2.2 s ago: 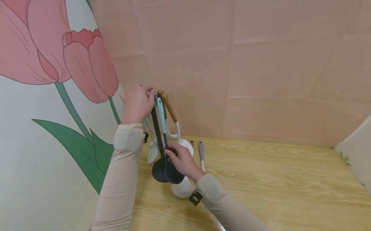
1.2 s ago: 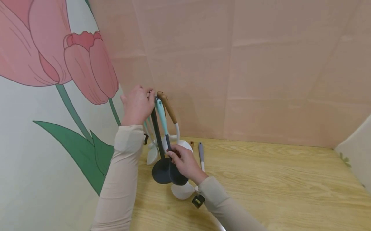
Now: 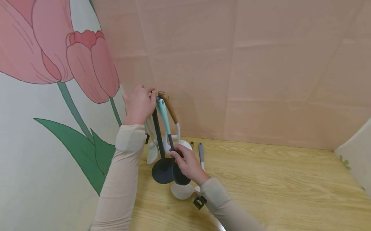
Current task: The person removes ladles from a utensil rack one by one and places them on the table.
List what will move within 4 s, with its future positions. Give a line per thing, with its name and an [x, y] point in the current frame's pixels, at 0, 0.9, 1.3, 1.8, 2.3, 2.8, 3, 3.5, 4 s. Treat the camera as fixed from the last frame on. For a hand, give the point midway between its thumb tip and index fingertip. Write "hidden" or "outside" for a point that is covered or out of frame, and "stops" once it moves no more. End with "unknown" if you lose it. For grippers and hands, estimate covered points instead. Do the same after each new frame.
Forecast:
dark ladle with teal handle: [172, 146] [174, 147] [174, 146] [175, 147] [176, 147] [185, 145] [186, 145] [192, 144] [200, 144]
right hand: [177, 152] [179, 152] [180, 152] [180, 153] [182, 152] [188, 149] [189, 149] [195, 147] [203, 145]

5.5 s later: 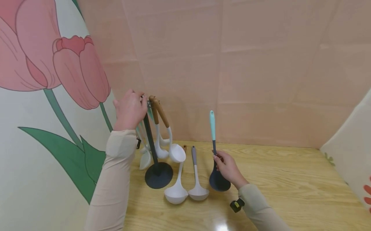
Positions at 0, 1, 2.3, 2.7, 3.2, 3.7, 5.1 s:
dark ladle with teal handle: [215, 153] [210, 164] [209, 172] [208, 175] [213, 175] [206, 171] [206, 171]
right hand: [220, 154] [220, 169] [221, 176] [222, 177] [222, 179] [220, 170] [184, 156]

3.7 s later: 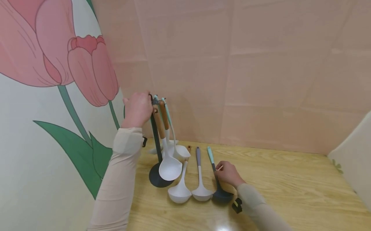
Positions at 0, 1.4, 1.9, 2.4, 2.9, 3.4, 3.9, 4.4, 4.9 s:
white ladle with light wooden handle: [164, 142] [164, 142] [164, 142] [165, 142] [165, 146] [164, 146] [165, 145] [167, 146] [169, 147]
right hand: [223, 172] [188, 157] [179, 155] [172, 154] [171, 155] [170, 155] [170, 154] [172, 155] [175, 156]

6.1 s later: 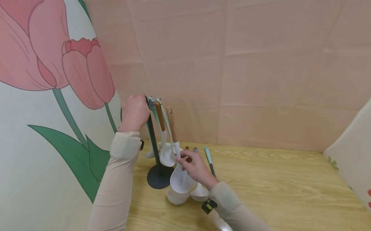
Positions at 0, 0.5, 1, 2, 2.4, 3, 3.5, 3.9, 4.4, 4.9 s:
white ladle with light wooden handle: [177, 150] [183, 150] [191, 150] [209, 153] [219, 154] [228, 158] [235, 164] [234, 169] [233, 173] [235, 174]
right hand: [182, 158] [187, 158] [193, 158] [213, 160] [223, 159] [233, 161] [240, 166] [240, 172] [239, 175] [242, 176]

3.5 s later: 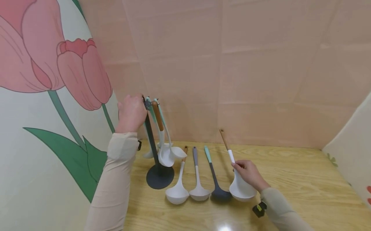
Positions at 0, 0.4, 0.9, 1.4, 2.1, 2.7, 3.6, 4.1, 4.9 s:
white ladle with light wooden handle: [234, 163] [233, 168] [232, 172] [234, 172] [237, 174] stops
white ladle with brown wooden handle: [162, 135] [162, 135] [162, 135] [162, 135] [162, 135] [162, 135] [162, 135] [161, 140] [163, 144]
right hand: [239, 164] [239, 171] [238, 173] [241, 174] [236, 165] [195, 152] [171, 146] [168, 150] [167, 153]

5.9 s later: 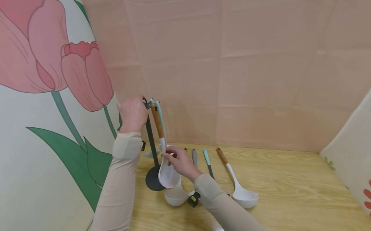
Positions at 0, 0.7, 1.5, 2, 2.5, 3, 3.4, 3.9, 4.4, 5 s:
white ladle with brown wooden handle: [163, 145] [164, 145] [166, 144] [168, 145] [174, 146] [179, 147] [182, 149] [191, 150] [202, 151] [219, 151]
right hand: [169, 154] [169, 153] [172, 153] [173, 153] [179, 155] [184, 155] [188, 157] [197, 159] [207, 159] [224, 157]

